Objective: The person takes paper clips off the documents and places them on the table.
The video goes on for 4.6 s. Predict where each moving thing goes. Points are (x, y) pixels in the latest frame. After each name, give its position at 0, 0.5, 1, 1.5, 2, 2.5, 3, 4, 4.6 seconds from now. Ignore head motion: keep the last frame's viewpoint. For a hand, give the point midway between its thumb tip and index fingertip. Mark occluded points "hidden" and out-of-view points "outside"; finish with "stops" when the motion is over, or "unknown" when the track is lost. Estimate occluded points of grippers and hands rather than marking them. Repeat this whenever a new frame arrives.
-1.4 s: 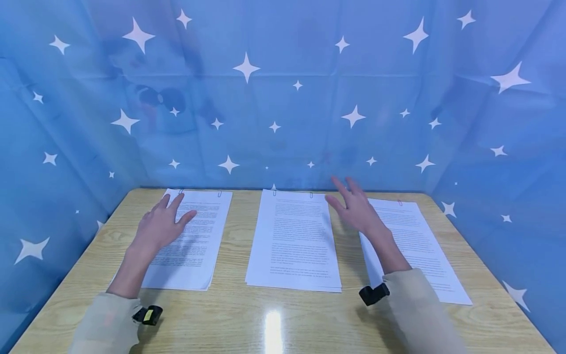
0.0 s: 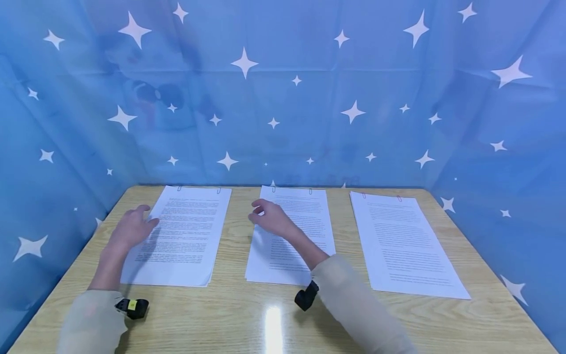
stack of printed white pages: (178, 234) (178, 234) (178, 234) (176, 236) (179, 238) (185, 227) (191, 222) (246, 226) (272, 229)
blue paper clip: (218, 191) (218, 191) (218, 191) (219, 192) (223, 196) (217, 171) (222, 161) (274, 160) (301, 159)
blue paper clip: (180, 188) (180, 188) (180, 188) (179, 189) (183, 192) (176, 173) (175, 164) (219, 159) (242, 157)
left hand: (156, 214) (147, 219) (147, 225) (149, 229) (152, 229) (157, 222) (169, 211) (218, 209) (243, 215)
right hand: (257, 211) (238, 221) (229, 223) (226, 227) (222, 230) (230, 216) (242, 210) (290, 201) (318, 207)

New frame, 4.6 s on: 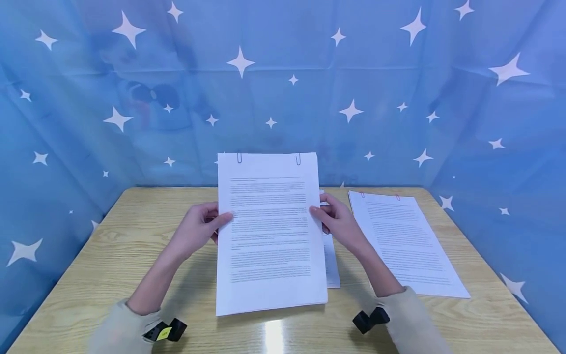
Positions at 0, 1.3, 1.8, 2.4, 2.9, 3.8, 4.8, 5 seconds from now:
stack of printed white pages: (270, 230) (290, 231) (291, 230) (289, 231) (289, 232) (285, 234) (282, 227) (282, 227)
blue paper clip: (298, 158) (331, 167) (336, 172) (336, 177) (337, 177) (361, 166) (363, 177) (364, 183)
blue paper clip: (239, 157) (264, 161) (268, 163) (268, 166) (269, 166) (267, 166) (260, 161) (259, 161)
left hand: (240, 216) (260, 214) (261, 214) (260, 215) (260, 216) (257, 214) (253, 211) (253, 211)
right hand: (316, 207) (353, 185) (358, 170) (347, 172) (348, 170) (371, 161) (374, 176) (375, 181)

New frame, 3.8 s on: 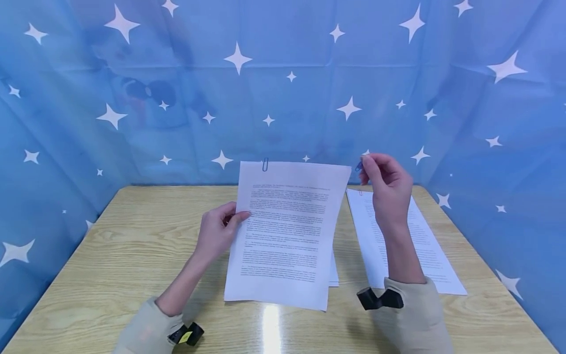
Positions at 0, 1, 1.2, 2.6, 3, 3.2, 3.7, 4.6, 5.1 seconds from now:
stack of printed white pages: (284, 233) (280, 226) (280, 226) (278, 225) stops
blue paper clip: (360, 164) (363, 175) (363, 181) (350, 230) (343, 246) (341, 250) stops
blue paper clip: (265, 164) (258, 159) (257, 159) (255, 157) stops
right hand: (370, 159) (373, 174) (374, 179) (357, 229) (352, 242) (349, 247) (347, 249) (356, 232) (359, 211)

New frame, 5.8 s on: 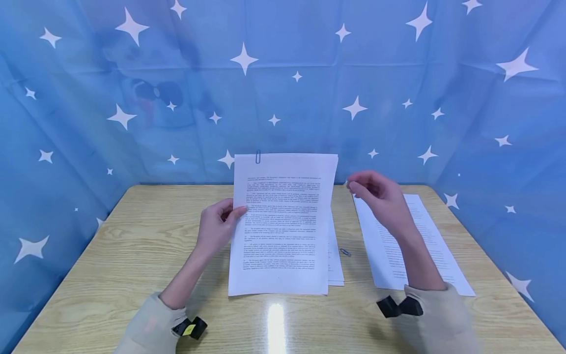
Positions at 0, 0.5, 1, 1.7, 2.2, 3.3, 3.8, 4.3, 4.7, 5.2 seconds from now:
blue paper clip: (258, 156) (260, 157) (264, 160) (272, 166) (275, 169) (277, 172) (276, 172) (290, 164) (295, 167) (314, 175)
right hand: (357, 183) (340, 171) (317, 166) (293, 163) (284, 164) (286, 167) (288, 165) (302, 157) (306, 163) (324, 170)

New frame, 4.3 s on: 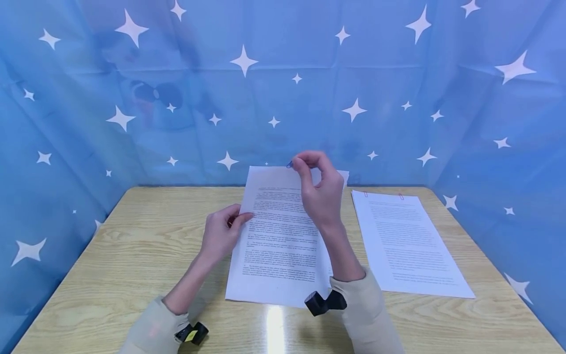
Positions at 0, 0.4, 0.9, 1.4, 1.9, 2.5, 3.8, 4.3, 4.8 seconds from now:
blue paper clip: (290, 165) (295, 168) (314, 177) (326, 188) (335, 198) (344, 214) (356, 258) stops
right hand: (302, 159) (306, 164) (324, 172) (334, 182) (342, 193) (352, 212) (364, 254) (365, 256) (369, 242)

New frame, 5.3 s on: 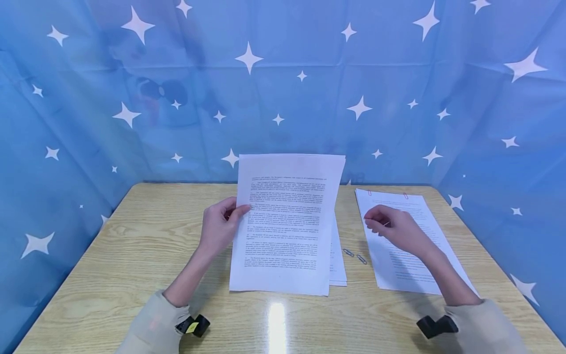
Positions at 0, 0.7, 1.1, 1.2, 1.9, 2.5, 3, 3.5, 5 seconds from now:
stack of printed white pages: (284, 222) (283, 222) (285, 221) (285, 221) (284, 218) (276, 211) (263, 201) (244, 199) (203, 222)
left hand: (256, 207) (256, 206) (256, 206) (256, 206) (254, 204) (247, 197) (233, 186) (216, 182) (183, 197)
right hand: (373, 223) (360, 203) (345, 201) (342, 202) (336, 220) (328, 217) (314, 205) (294, 200) (250, 216)

